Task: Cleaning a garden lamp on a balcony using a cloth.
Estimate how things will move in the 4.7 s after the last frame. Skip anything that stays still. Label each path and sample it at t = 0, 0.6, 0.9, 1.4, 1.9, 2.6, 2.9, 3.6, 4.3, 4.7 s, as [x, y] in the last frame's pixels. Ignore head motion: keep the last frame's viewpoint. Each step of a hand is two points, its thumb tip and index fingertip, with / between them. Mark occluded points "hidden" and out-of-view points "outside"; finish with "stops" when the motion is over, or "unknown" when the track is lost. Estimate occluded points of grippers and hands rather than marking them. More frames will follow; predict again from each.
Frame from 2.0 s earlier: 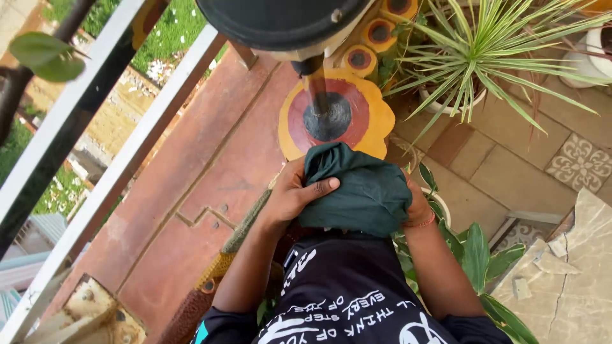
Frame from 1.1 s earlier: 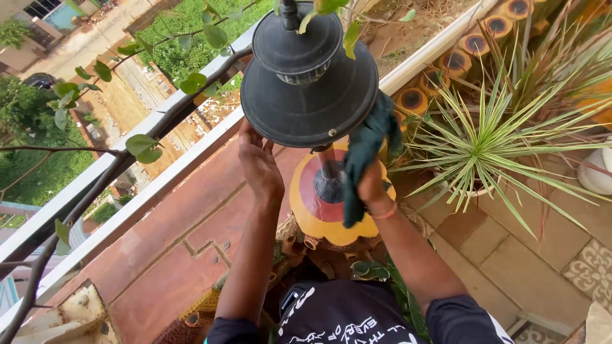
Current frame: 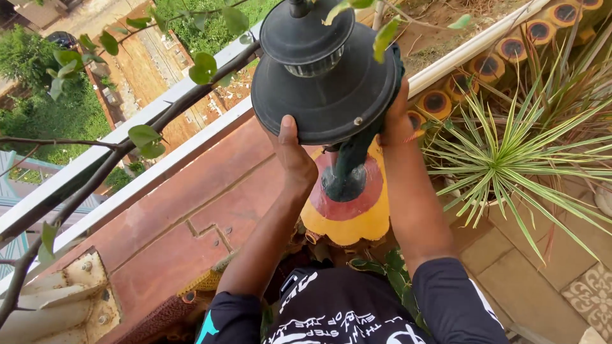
dark green cloth: [363, 141] [362, 137] [387, 132] [385, 152] [376, 143] [385, 136] [377, 151] [371, 154] [391, 129] [373, 128]
black garden lamp head: [323, 80] [322, 74] [332, 80] [329, 94] [323, 90] [331, 80] [340, 80] [341, 75] [341, 72] [333, 70]
left hand: [286, 120]/[267, 89] [260, 105]/[278, 88] [267, 105]/[285, 91] [278, 163]/[239, 115] [248, 78]/[239, 42] [247, 97]/[268, 66] [261, 81]/[280, 62] [274, 50]/[288, 43] [303, 111]/[284, 79] [272, 63]/[288, 39]
right hand: [397, 62]/[378, 48] [391, 90]/[373, 76] [404, 75]/[391, 60] [398, 84]/[377, 76] [373, 137]/[373, 117] [410, 50]/[389, 39] [404, 98]/[391, 86] [360, 111]/[363, 90] [405, 70]/[391, 63] [399, 81]/[391, 64]

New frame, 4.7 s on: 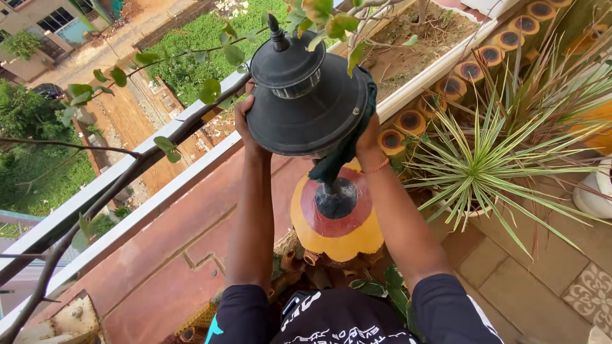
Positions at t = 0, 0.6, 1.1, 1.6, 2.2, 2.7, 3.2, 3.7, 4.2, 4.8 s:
dark green cloth: [344, 148] [335, 169] [359, 136] [338, 161] [355, 176] [324, 126] [322, 115] [310, 157] [398, 194] [257, 191]
black garden lamp head: [307, 101] [306, 100] [306, 92] [307, 97] [317, 102] [282, 101] [281, 105] stops
left hand: [247, 97]/[260, 76] [251, 83]/[261, 71] [270, 126]/[240, 99] [254, 80]/[261, 70] [259, 89]/[270, 79] [250, 91]/[265, 78] [245, 96]/[257, 81] [242, 95]/[259, 80] [357, 215]/[364, 198] [312, 181]/[313, 178]
right hand: [361, 106]/[354, 93] [341, 146]/[329, 143] [391, 81]/[376, 70] [363, 115]/[354, 103] [368, 146]/[368, 128] [313, 123]/[328, 86] [307, 134]/[323, 95] [312, 168]/[301, 161] [376, 201]/[377, 173] [316, 127]/[319, 96]

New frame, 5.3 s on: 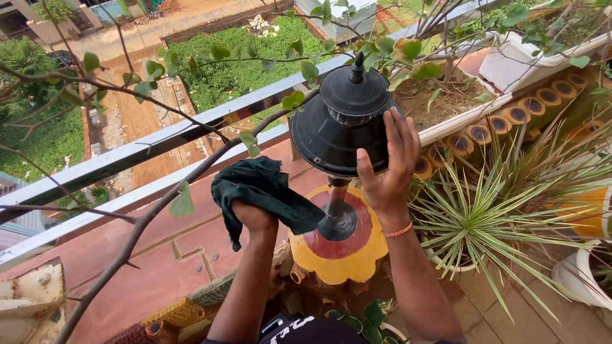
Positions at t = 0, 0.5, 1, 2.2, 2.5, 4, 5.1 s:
dark green cloth: [260, 193] [253, 167] [302, 156] [259, 165] [303, 144] [298, 143] [319, 156]
black garden lamp head: [346, 124] [347, 126] [354, 127] [353, 120] [357, 118] [358, 118] [363, 124]
left hand: [270, 180]/[281, 163] [275, 174]/[280, 149] [312, 137]/[318, 124] [278, 153]/[282, 143] [307, 136]/[311, 129] [299, 129]/[303, 124] [325, 142]/[324, 117]
right hand: [359, 150]/[388, 114] [363, 151]/[389, 115] [362, 152]/[384, 116] [376, 146]/[395, 114] [393, 138]/[394, 106] [393, 126]/[399, 102] [397, 131]/[399, 109]

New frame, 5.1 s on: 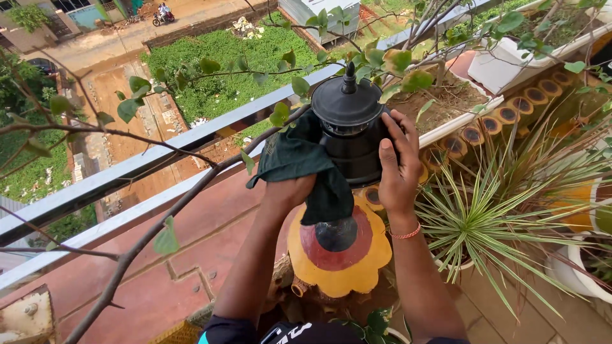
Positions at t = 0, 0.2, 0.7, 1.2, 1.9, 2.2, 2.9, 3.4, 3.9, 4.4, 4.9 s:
dark green cloth: [306, 167] [295, 154] [330, 195] [247, 203] [285, 153] [303, 170] [283, 145] [296, 176] [301, 175] [287, 153] [302, 175]
left hand: [312, 153]/[310, 127] [296, 134]/[302, 128] [319, 181]/[320, 169] [295, 178]/[298, 162] [293, 132]/[298, 127] [343, 197]/[342, 182] [287, 125]/[290, 121] [326, 191]/[326, 172] [319, 207]/[331, 194] [289, 143]/[296, 136] [334, 194]/[333, 173]
right hand: [384, 141]/[385, 117] [382, 138]/[381, 115] [412, 96]/[401, 94] [378, 149]/[379, 123] [380, 149]/[379, 122] [388, 126]/[373, 107] [367, 153]/[371, 127] [393, 116]/[388, 109] [373, 140]/[382, 122] [370, 138]/[379, 120] [390, 103]/[389, 101]

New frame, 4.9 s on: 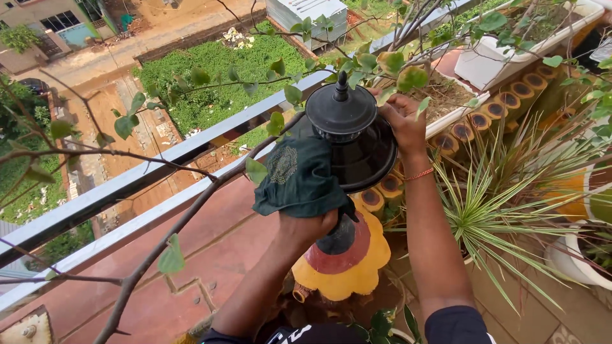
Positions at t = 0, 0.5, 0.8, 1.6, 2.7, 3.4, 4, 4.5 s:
dark green cloth: [298, 180] [290, 172] [251, 172] [289, 166] [285, 159] [297, 175] [293, 181] [261, 189]
black garden lamp head: [342, 140] [330, 139] [329, 141] [335, 135] [333, 137] [332, 136] [333, 143] [332, 143]
left hand: [332, 196]/[329, 175] [278, 148]/[282, 149] [232, 151]/[238, 138] [291, 152]/[291, 151] [279, 135]/[286, 138] [312, 172]/[309, 155] [309, 196]/[312, 181] [246, 179]/[252, 170]
right hand: [381, 104]/[380, 103] [352, 160]/[371, 135] [362, 162]/[376, 129] [364, 129]/[365, 112] [362, 133]/[364, 117] [385, 130]/[382, 125] [379, 139]/[370, 125] [378, 121]/[371, 113]

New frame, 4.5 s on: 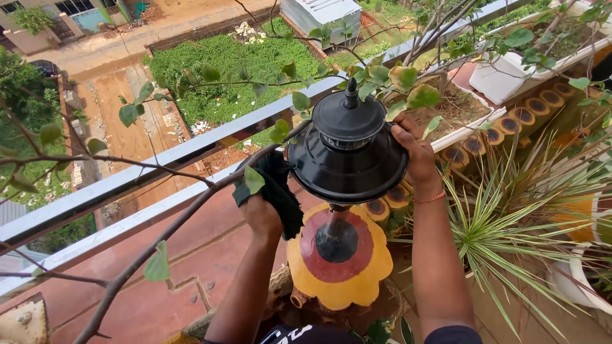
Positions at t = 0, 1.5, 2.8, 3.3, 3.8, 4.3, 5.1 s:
dark green cloth: [273, 189] [289, 179] [315, 202] [291, 170] [312, 189] [298, 165] [315, 179]
left hand: [258, 179]/[265, 170] [307, 196]/[310, 183] [337, 234]/[342, 199] [294, 134]/[304, 132] [346, 215]/[346, 187] [297, 141]/[302, 137] [344, 192]/[342, 168]
right hand: [398, 129]/[390, 120] [410, 152]/[414, 127] [407, 143]/[397, 125] [381, 180]/[380, 151] [407, 139]/[398, 122] [412, 136]/[401, 122] [397, 128]/[390, 127]

